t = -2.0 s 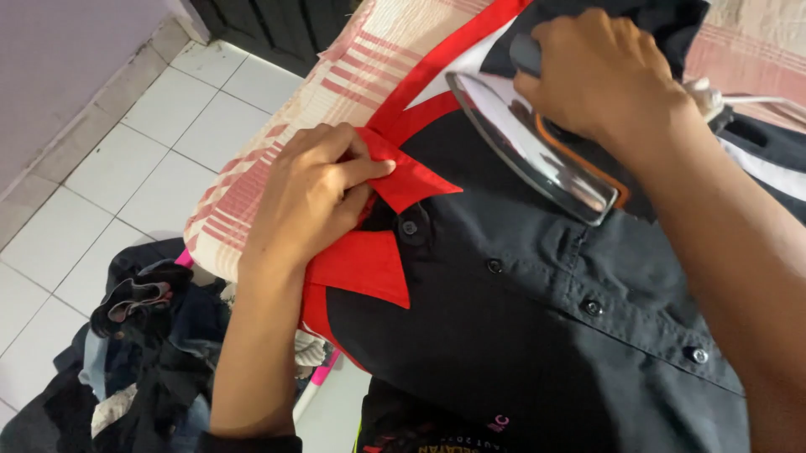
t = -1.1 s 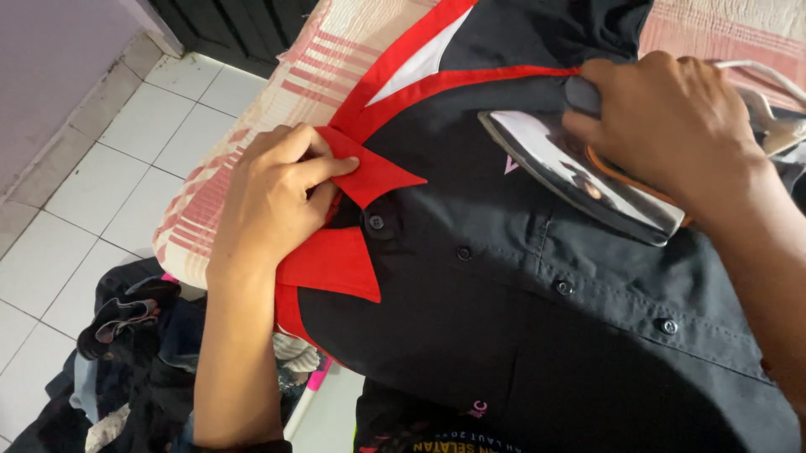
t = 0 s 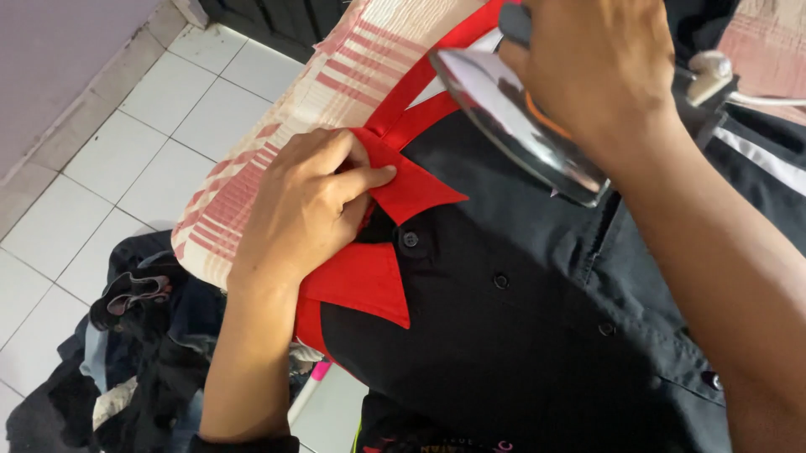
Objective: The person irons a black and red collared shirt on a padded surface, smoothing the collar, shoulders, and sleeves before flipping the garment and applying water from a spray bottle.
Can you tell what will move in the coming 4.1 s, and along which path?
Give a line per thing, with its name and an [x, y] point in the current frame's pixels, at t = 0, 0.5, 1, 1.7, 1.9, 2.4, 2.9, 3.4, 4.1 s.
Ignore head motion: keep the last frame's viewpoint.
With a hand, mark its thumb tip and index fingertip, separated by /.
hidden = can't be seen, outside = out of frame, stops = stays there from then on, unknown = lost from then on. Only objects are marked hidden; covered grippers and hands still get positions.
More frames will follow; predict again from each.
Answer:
grey and orange clothes iron: [548, 120] [538, 162] [681, 267] outside outside outside outside outside [686, 98]
left hand: [366, 171]/[393, 172] [358, 174]/[390, 178] [358, 172]/[396, 170] [539, 350]/[560, 276] [553, 360]/[566, 282] [559, 350]/[576, 280] [556, 346]/[578, 282] [557, 355]/[576, 288] [555, 382]/[559, 307]
right hand: [509, 50]/[542, 20] [510, 117]/[533, 119] [646, 233]/[681, 206] [787, 279]/outside outside outside outside [772, 171]/outside [667, 6]/outside

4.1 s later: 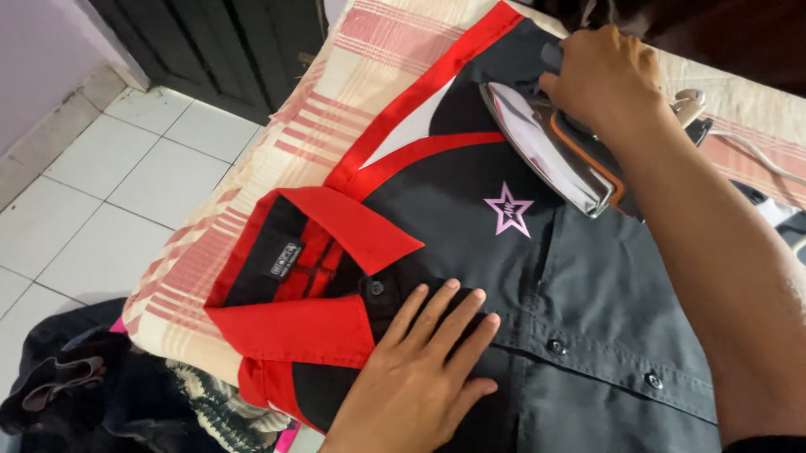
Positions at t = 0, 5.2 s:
grey and orange clothes iron: [573, 145] [573, 74]
left hand: [499, 386]/[495, 320] [469, 383]/[459, 365]
right hand: [546, 80]/[567, 69] [545, 29]/[564, 21]

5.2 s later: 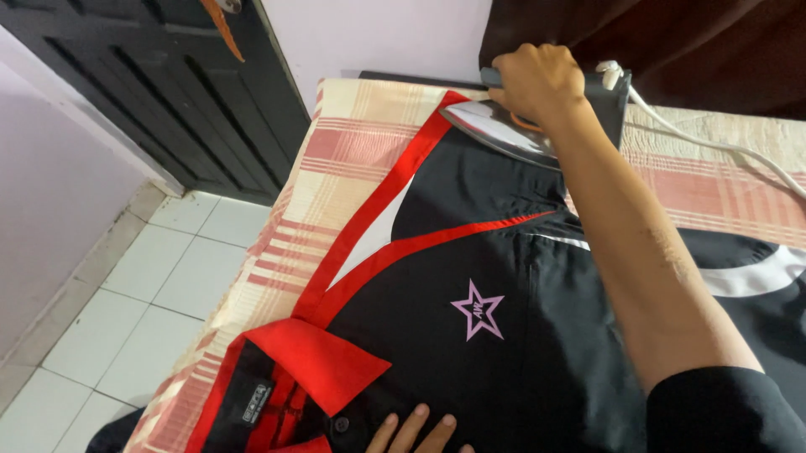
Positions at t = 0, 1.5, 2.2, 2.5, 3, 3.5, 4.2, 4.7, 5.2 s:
grey and orange clothes iron: [529, 126] [513, 167] [509, 171] [502, 175] [508, 159] [516, 131] [444, 189] [445, 203] [442, 181]
left hand: [467, 443]/[457, 425] [455, 450]/[475, 431] outside/[468, 423] outside/[465, 435] outside/[463, 423] outside/[461, 437] outside/[466, 422] [489, 320]/[490, 309] [487, 139]/[451, 133]
right hand: [492, 95]/[509, 84] [476, 137]/[519, 155] [469, 143]/[483, 150] [466, 150]/[488, 161] [477, 117]/[508, 139] [473, 43]/[528, 68] [503, 127]/[527, 104] [536, 320]/[521, 302] [539, 312]/[525, 297]

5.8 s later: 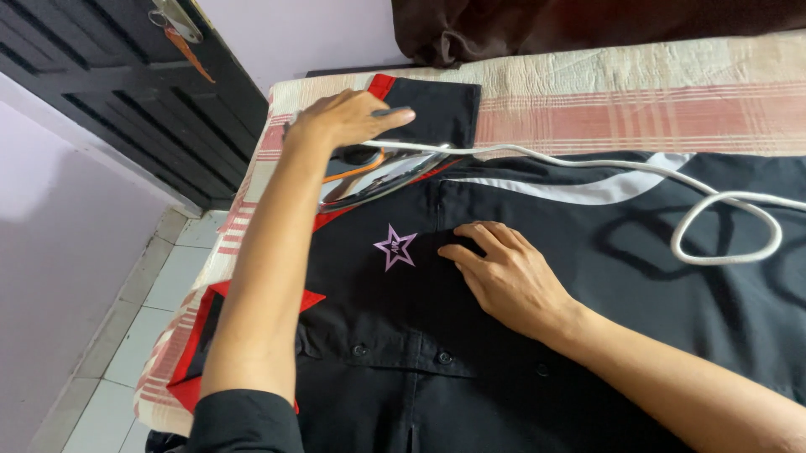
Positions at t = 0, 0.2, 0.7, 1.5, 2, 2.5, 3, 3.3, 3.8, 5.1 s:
grey and orange clothes iron: [371, 166] [374, 151] [364, 154] [373, 143] [374, 143] [370, 142] [355, 145] [379, 138] [381, 137] [390, 113]
left hand: [413, 112]/[380, 142] [434, 104]/[410, 119] [420, 117]/[386, 130] [435, 98]/[396, 115] [436, 99]/[396, 120] [427, 90]/[388, 115] [407, 111]/[377, 124] [434, 106]/[405, 117] [436, 87]/[412, 102] [441, 41]/[418, 74]
right hand: [460, 261]/[448, 251] [458, 261]/[448, 250] [461, 264]/[452, 254] [466, 263]/[454, 252] [465, 264]/[450, 251] [462, 263]/[445, 250] [463, 262]/[454, 253] [461, 262]/[454, 254] [463, 262]/[455, 251] [465, 243]/[451, 229]

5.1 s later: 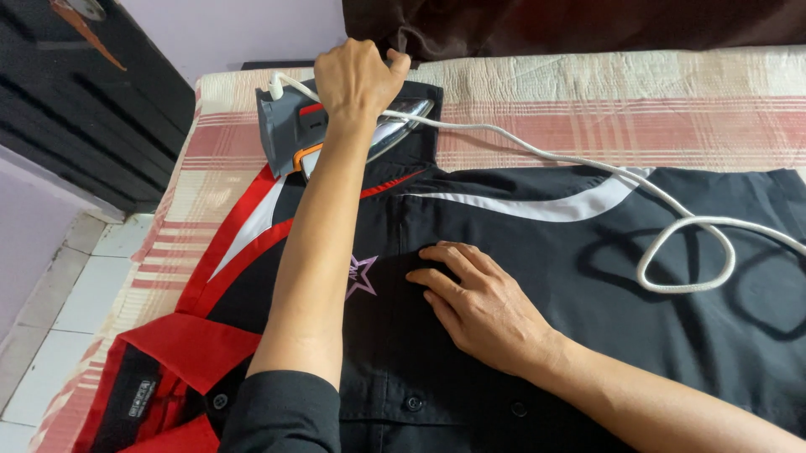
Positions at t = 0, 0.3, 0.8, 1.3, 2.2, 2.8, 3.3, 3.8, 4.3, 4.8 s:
grey and orange clothes iron: [338, 126] [336, 126] [341, 125] [323, 140] [331, 147] [333, 148] [331, 148] [332, 141] stops
left hand: [393, 46]/[368, 82] [392, 44]/[369, 81] [400, 49]/[374, 78] [388, 79]/[350, 104] [392, 107]/[351, 125] [391, 103]/[352, 127] [391, 103]/[349, 127] [395, 91]/[359, 118] [394, 95]/[354, 118] [392, 82]/[359, 111]
right hand: [427, 290]/[410, 273] [429, 291]/[413, 278] [428, 292]/[410, 280] [434, 299]/[415, 288] stops

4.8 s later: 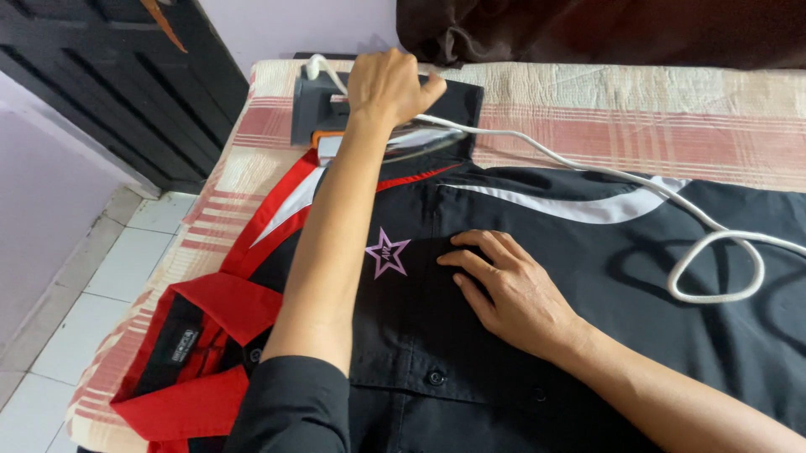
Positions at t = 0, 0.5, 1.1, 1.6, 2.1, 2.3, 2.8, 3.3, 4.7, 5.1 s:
grey and orange clothes iron: [371, 122] [353, 118] [329, 135] [352, 243] [363, 265] [364, 249] [351, 223] [458, 317] outside outside
left hand: [432, 74]/[398, 99] [417, 29]/[381, 68] [330, 78]/[316, 72] [364, 175]/[347, 188] [287, 333]/[285, 320] [291, 363]/[285, 349] [280, 360]/[278, 349] [277, 376]/[285, 374] [371, 402]/[369, 369] [414, 382]/[423, 341]
right hand: [457, 274]/[440, 261] [460, 280]/[445, 269] [458, 304]/[443, 290] [494, 267]/[479, 256] [323, 240]/[385, 224] [333, 231]/[369, 187] [339, 206]/[367, 179] [461, 286]/[467, 263] outside outside

